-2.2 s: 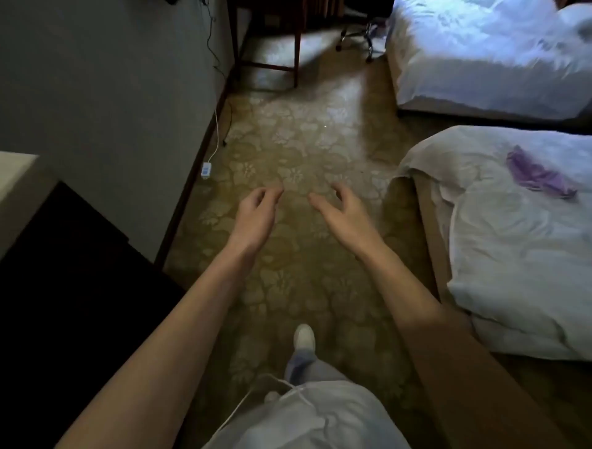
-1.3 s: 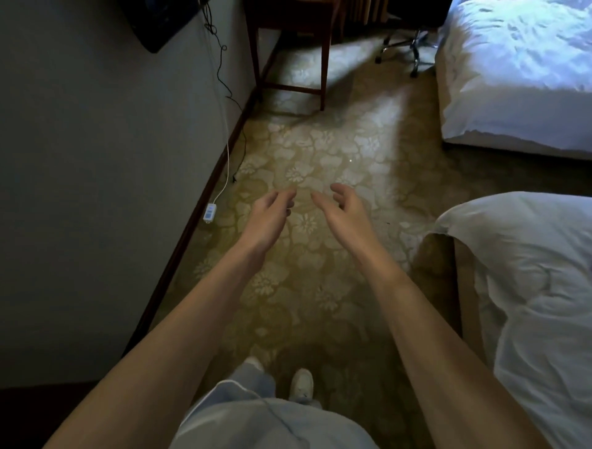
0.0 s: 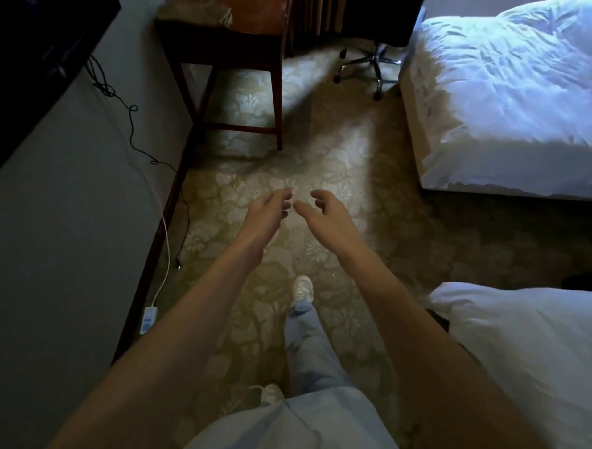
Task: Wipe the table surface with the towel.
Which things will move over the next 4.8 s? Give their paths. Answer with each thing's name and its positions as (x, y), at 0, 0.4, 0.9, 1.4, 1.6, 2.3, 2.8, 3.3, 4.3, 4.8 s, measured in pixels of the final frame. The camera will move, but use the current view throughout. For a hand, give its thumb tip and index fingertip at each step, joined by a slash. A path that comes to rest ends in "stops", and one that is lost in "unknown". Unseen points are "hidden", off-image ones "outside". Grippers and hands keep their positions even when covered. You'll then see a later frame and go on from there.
folded brown towel: (194, 15) (194, 15) (194, 15) (194, 15) (194, 15) (194, 15) (194, 15) (194, 15) (195, 15) (201, 42)
left hand: (287, 190)/(293, 194) (297, 85)/(303, 95) (286, 46)/(290, 55) outside outside outside outside outside outside (190, 18)/(185, 10)
right hand: (296, 198)/(313, 187) (305, 81)/(315, 82) (304, 44)/(308, 46) outside outside outside outside outside outside (201, 20)/(207, 15)

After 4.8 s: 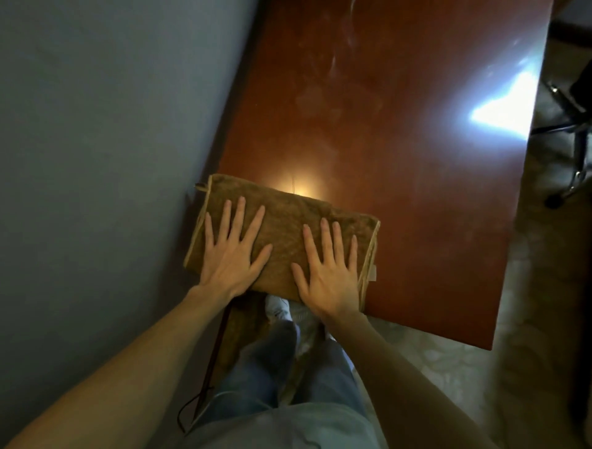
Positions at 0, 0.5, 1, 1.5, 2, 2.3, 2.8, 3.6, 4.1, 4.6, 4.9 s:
folded brown towel: (282, 242) (288, 244) (296, 208) (312, 143) (323, 88) (331, 62) (343, 22) outside (331, 69) (307, 141) (306, 151)
left hand: (270, 245)/(258, 205) (271, 236)/(262, 198) (281, 196)/(274, 157) (299, 125)/(291, 87) (313, 64)/(306, 26) (322, 36)/outside outside outside (324, 46)/(314, 9) (298, 125)/(288, 86) (296, 132)/(286, 93)
right hand: (296, 262)/(311, 227) (297, 259)/(311, 222) (308, 215)/(321, 180) (324, 144)/(338, 108) (337, 83)/(350, 48) (345, 56)/(360, 23) (358, 12)/outside outside (345, 65)/(360, 31) (316, 150)/(334, 116) (326, 144)/(342, 118)

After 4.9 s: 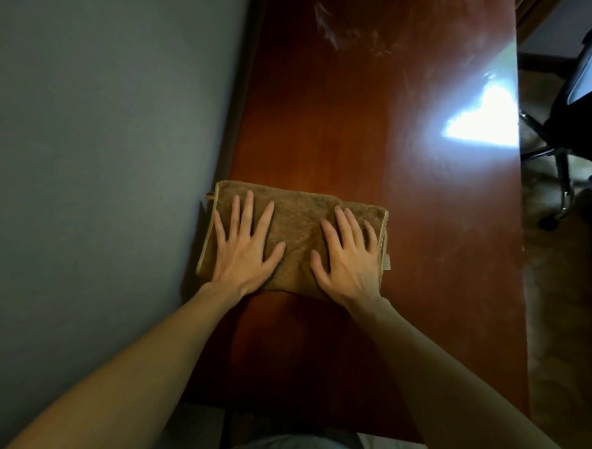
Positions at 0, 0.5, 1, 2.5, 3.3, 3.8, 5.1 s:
folded brown towel: (296, 243) (294, 256) (305, 360) (404, 204) (412, 106) (417, 89) (394, 326)
left hand: (284, 242)/(269, 202) (283, 242)/(270, 206) (294, 348)/(278, 302) (393, 194)/(381, 154) (407, 93)/(395, 60) (411, 77)/(402, 41) (393, 328)/(374, 283)
right hand: (316, 250)/(328, 218) (303, 253)/(314, 215) (316, 368)/(324, 319) (420, 202)/(427, 164) (429, 101)/(435, 69) (435, 81)/(440, 52) (408, 338)/(411, 290)

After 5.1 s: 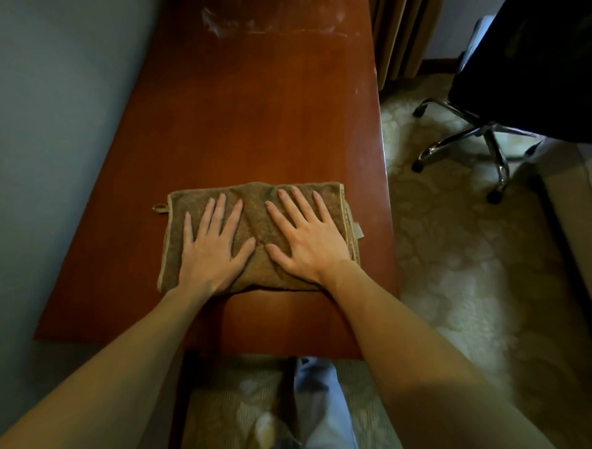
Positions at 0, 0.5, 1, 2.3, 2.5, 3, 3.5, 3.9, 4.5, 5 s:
folded brown towel: (257, 238) (255, 296) (313, 318) (316, 213) (318, 186) (320, 124) (320, 90) (319, 72) (318, 53) (318, 46)
left hand: (252, 236)/(236, 200) (248, 290)/(230, 248) (307, 318)/(287, 269) (304, 214)/(291, 179) (307, 186)/(295, 153) (310, 124)/(298, 97) (309, 90)/(295, 65) (309, 71)/(295, 48) (308, 50)/(294, 29) (307, 45)/(292, 26)
right hand: (267, 243)/(270, 202) (265, 296)/(274, 251) (332, 324)/(335, 275) (330, 212)/(350, 177) (331, 184)/(349, 151) (331, 124)/(344, 96) (329, 86)/(341, 61) (328, 67)/(340, 44) (326, 48)/(338, 27) (323, 40)/(335, 18)

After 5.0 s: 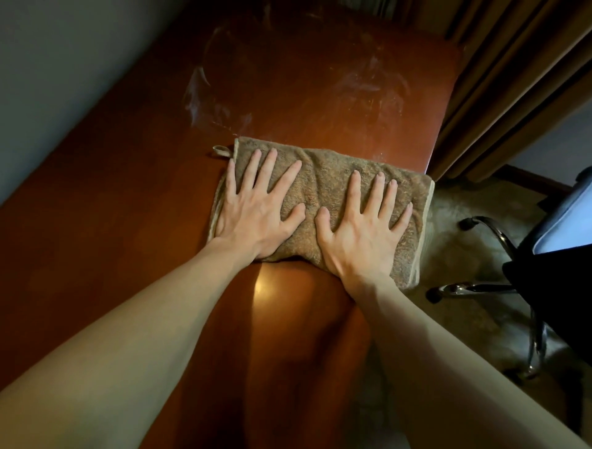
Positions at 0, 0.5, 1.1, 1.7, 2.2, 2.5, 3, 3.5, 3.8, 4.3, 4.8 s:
folded brown towel: (317, 207) (322, 215) (302, 176) (291, 166) (338, 200) (332, 197) (280, 169) (238, 144) (219, 132) (185, 112) (164, 99)
left hand: (300, 202)/(294, 160) (302, 219)/(272, 178) (289, 197)/(257, 162) (282, 188)/(242, 161) (334, 220)/(279, 217) (329, 199)/(290, 186) (271, 169)/(237, 152) (230, 146)/(196, 126) (211, 132)/(177, 114) (176, 110)/(144, 95) (154, 95)/(121, 81)
right hand: (326, 207)/(363, 172) (334, 217)/(345, 171) (310, 174)/(305, 127) (299, 166)/(285, 120) (349, 198)/(324, 156) (334, 202)/(298, 174) (281, 168)/(248, 138) (238, 141)/(208, 115) (219, 129)/(189, 103) (184, 107)/(155, 86) (162, 94)/(134, 74)

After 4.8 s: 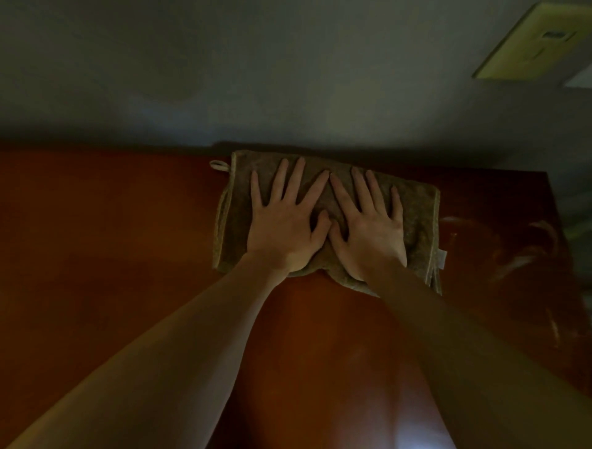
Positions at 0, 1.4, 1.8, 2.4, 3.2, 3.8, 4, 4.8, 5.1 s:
folded brown towel: (328, 218) (335, 192) (324, 264) (282, 417) outside (363, 385) (382, 327) (426, 215) (432, 201)
left hand: (324, 210)/(322, 171) (330, 181)/(324, 144) (316, 260)/(314, 217) (275, 415)/(280, 360) outside (366, 379)/(362, 322) (384, 321)/(379, 272) (432, 209)/(427, 169) (440, 189)/(431, 154)
right hand: (330, 216)/(339, 175) (336, 188)/(344, 152) (323, 264)/(334, 220) (283, 423)/(304, 366) outside (372, 380)/(390, 331) (390, 324)/(405, 279) (440, 215)/(448, 179) (448, 195)/(455, 161)

